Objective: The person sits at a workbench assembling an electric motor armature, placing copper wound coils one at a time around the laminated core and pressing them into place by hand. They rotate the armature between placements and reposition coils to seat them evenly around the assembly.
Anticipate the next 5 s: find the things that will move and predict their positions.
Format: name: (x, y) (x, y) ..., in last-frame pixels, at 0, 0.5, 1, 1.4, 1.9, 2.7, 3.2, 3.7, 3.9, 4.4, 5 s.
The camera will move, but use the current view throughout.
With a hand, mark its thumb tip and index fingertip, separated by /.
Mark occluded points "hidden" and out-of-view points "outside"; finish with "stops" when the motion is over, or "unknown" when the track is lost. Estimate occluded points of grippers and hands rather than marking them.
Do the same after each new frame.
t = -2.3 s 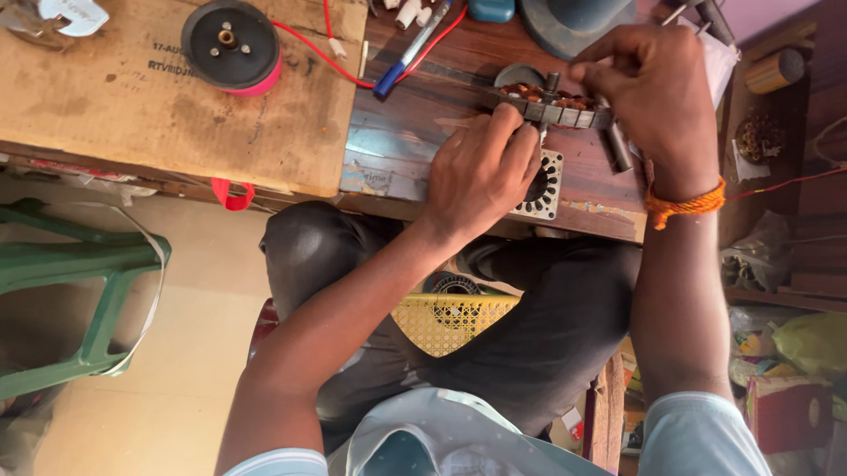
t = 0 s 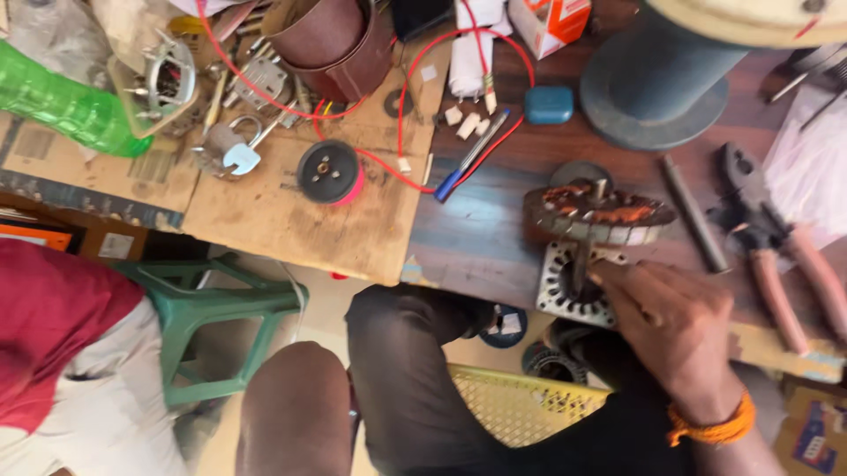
right hand: (604, 283)/(607, 276) (619, 306)/(616, 282) (618, 310)/(616, 299) (608, 331)/(605, 309) (651, 255)/(663, 245) (646, 161)/(651, 152) (708, 171)/(715, 158) (644, 284)/(645, 273) (634, 283)/(617, 267) (654, 335)/(637, 300) (635, 193)/(637, 179)

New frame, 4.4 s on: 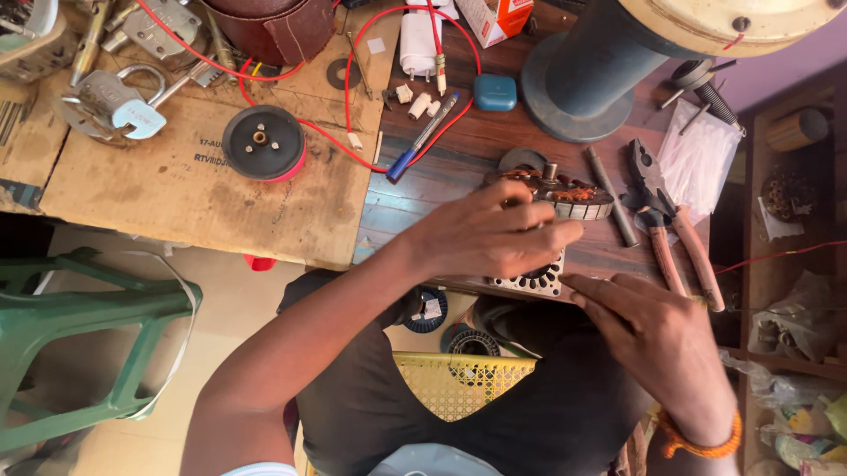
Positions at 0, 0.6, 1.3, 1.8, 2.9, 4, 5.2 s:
left hand: (546, 243)/(559, 234) (540, 230)/(516, 241) (540, 217)/(588, 177) (543, 222)/(563, 128) (539, 243)/(543, 230) (549, 235)/(537, 232) (548, 223)/(581, 120)
right hand: (585, 303)/(571, 273) (574, 178)/(575, 165) (627, 148)/(631, 139) (599, 242)/(600, 229) (615, 267)/(619, 253) (593, 149)/(598, 143) (608, 238)/(610, 226)

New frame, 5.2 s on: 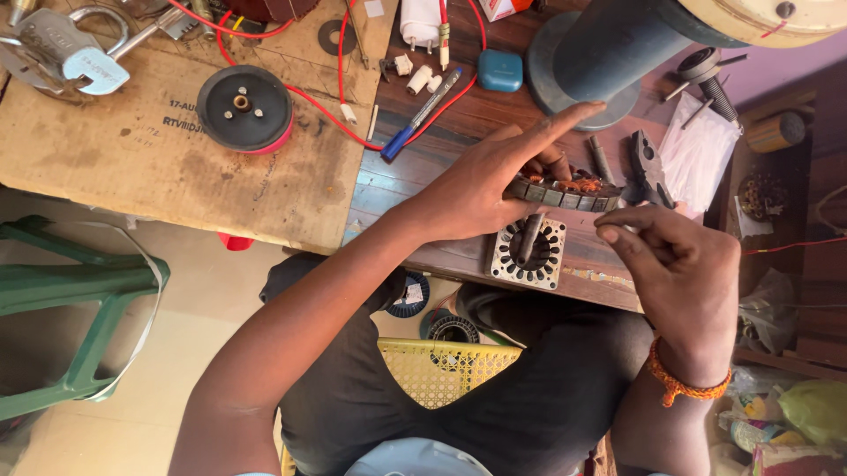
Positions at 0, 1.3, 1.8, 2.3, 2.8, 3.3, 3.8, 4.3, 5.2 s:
left hand: (545, 213)/(593, 105) (545, 223)/(536, 217) (552, 222)/(540, 217) (556, 214)/(548, 214) (565, 210)/(624, 140) (554, 217)/(588, 148) (564, 212)/(596, 124) (538, 213)/(587, 205) (561, 230)/(581, 225)
right hand: (606, 232)/(609, 219) (609, 254)/(611, 248) (584, 160)/(586, 151) (603, 146)/(602, 143) (641, 153)/(644, 148) (605, 221)/(613, 210) (574, 234)/(572, 226) (566, 242)/(565, 233) (586, 281)/(582, 260)

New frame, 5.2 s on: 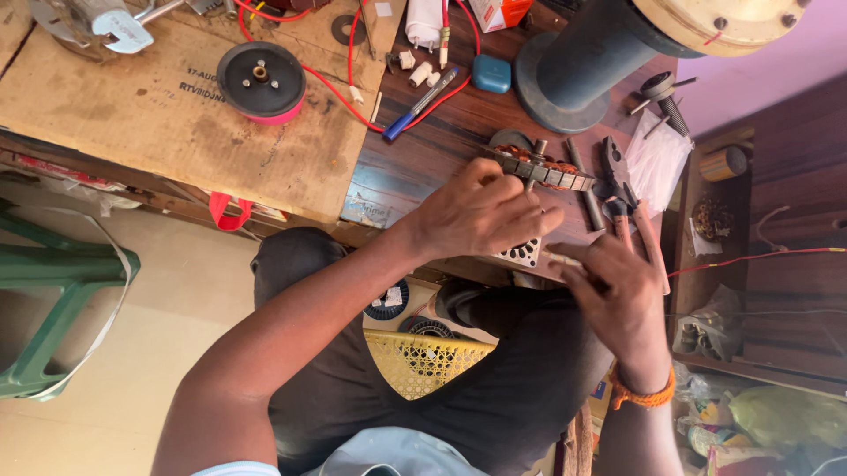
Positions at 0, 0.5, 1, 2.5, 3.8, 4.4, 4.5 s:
left hand: (540, 218)/(558, 211) (536, 204)/(534, 192) (534, 210)/(521, 204) (529, 195)/(561, 120) (521, 197)/(570, 174) (523, 202)/(523, 194) (526, 202)/(519, 193)
right hand: (561, 265)/(557, 245) (562, 157)/(560, 146) (566, 147)/(563, 139) (601, 201)/(605, 194) (547, 222)/(546, 214) (558, 256)/(559, 241) (571, 246)/(575, 232)

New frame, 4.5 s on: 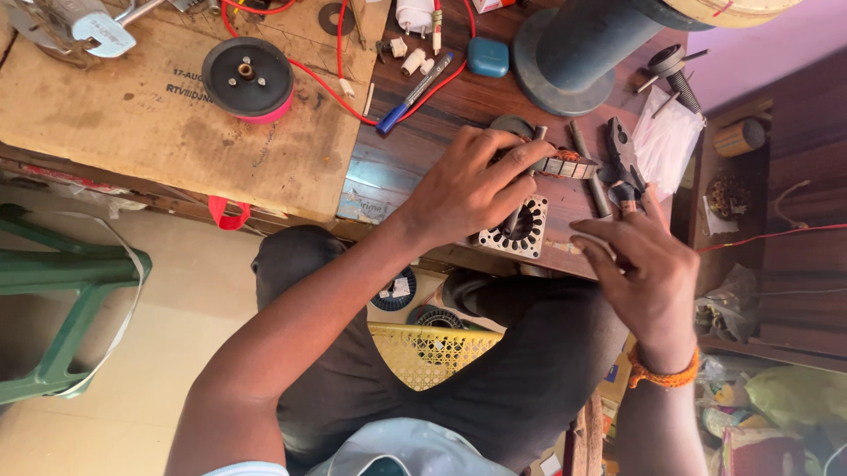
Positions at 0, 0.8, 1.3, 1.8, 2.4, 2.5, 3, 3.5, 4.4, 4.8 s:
left hand: (528, 190)/(520, 181) (530, 190)/(521, 179) (527, 197)/(528, 187) (527, 191)/(531, 181) (510, 170)/(556, 143) (512, 173)/(555, 142) (519, 186)/(566, 169) (535, 207)/(536, 196) (533, 191)/(524, 184) (533, 195)/(534, 186)
right hand: (576, 235)/(579, 220) (570, 130)/(570, 122) (585, 139)/(588, 134) (583, 119)/(588, 114) (605, 187)/(613, 181) (592, 200)/(599, 192) (548, 223)/(547, 212) (565, 239)/(569, 226) (568, 132)/(571, 126) (589, 118)/(597, 115)

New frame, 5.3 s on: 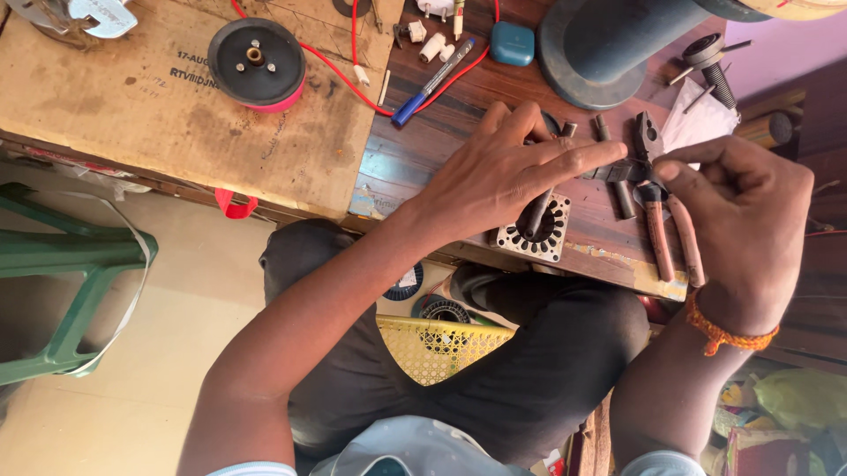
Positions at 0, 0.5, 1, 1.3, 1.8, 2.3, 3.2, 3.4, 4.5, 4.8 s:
left hand: (555, 176)/(619, 143) (543, 172)/(606, 154) (559, 201)/(569, 187) (558, 192)/(550, 185) (555, 182)/(545, 176) (555, 186)/(550, 178) (542, 165)/(602, 126) (543, 173)/(595, 133) (552, 193)/(535, 197) (551, 189)/(537, 186)
right hand: (662, 172)/(667, 164) (576, 207)/(580, 201) (572, 235)/(576, 224) (599, 237)/(605, 226) (591, 136)/(594, 127) (592, 121)/(595, 119) (623, 197)/(630, 189) (578, 212)/(582, 203) (596, 177)/(605, 173) (602, 146)/(603, 138)

